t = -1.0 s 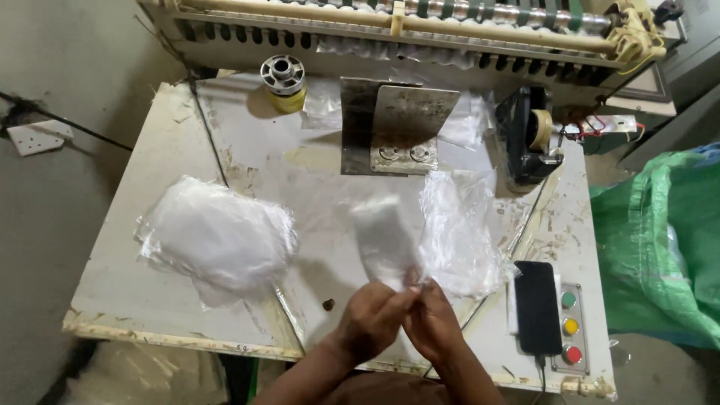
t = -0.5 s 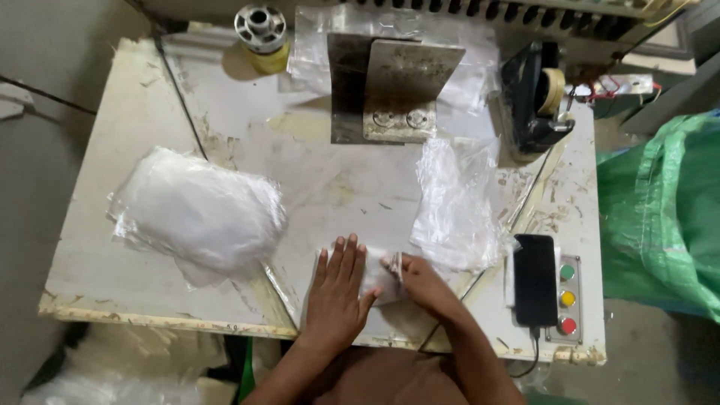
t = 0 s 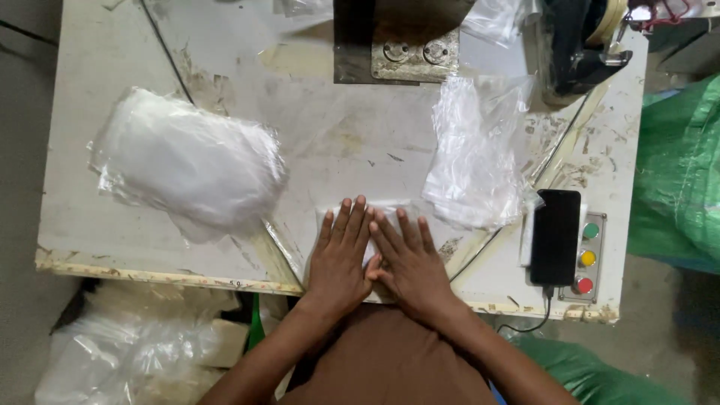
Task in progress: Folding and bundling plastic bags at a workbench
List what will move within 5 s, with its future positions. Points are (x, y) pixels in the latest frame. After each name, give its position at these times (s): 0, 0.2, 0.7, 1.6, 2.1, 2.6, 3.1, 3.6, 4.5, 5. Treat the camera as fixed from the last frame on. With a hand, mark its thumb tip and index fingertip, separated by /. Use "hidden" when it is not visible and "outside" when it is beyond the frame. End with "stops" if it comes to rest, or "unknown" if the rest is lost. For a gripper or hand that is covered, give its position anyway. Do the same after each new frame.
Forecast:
small folded bundle of clear plastic bags: (371, 239) (380, 230) (381, 255) (384, 281) (381, 201) (384, 211) (405, 225) (420, 266) (417, 259) (417, 259)
thin stack of clear plastic bags: (478, 152) (478, 152) (478, 152) (478, 152) (478, 152) (478, 152) (478, 152) (478, 152) (456, 142) (375, 307)
left hand: (382, 255)/(372, 209) (370, 239)/(366, 201) (378, 247)/(375, 225) (383, 257)/(380, 259) (376, 225)/(397, 200) (379, 243)/(404, 230) (414, 256)/(432, 249) (436, 261)/(443, 248) (444, 221)/(423, 201) (346, 334)/(369, 335)
right hand: (365, 276)/(371, 226) (386, 247)/(398, 199) (395, 243)/(389, 218) (408, 258)/(394, 264) (564, 109)/(587, 59) (620, 29)/(600, 43) (495, 182)/(488, 168) (453, 240)/(489, 208) (468, 216)/(467, 201) (423, 315)/(414, 273)

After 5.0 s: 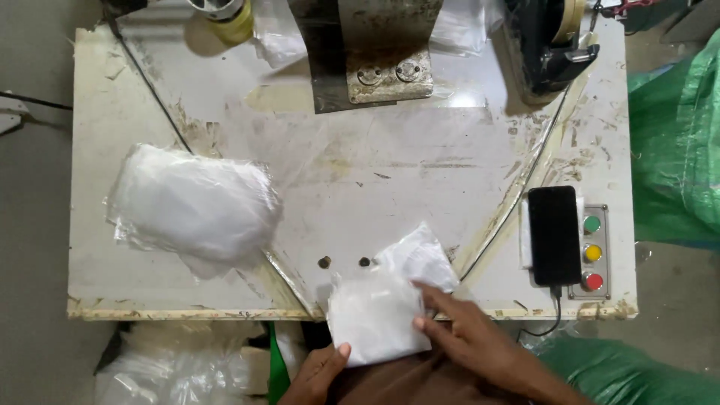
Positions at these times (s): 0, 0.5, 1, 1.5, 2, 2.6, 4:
thin stack of clear plastic bags: (377, 317) (372, 339) (384, 266) (374, 274) (412, 198) (427, 218) (376, 241)
single clear plastic bag: hidden hidden hidden hidden (201, 252) (359, 247) (371, 242)
left hand: (347, 346)/(372, 346) (366, 361)/(348, 304) (347, 283)/(319, 243) (331, 288)/(306, 239) (208, 252)/(211, 249) (327, 270)/(357, 236) (439, 260)/(448, 245)
right hand: (417, 321)/(408, 280) (399, 332)/(375, 330) (390, 279)/(395, 278) (387, 281)/(380, 253) (414, 224)/(415, 202) (417, 233)/(421, 209) (436, 249)/(440, 259)

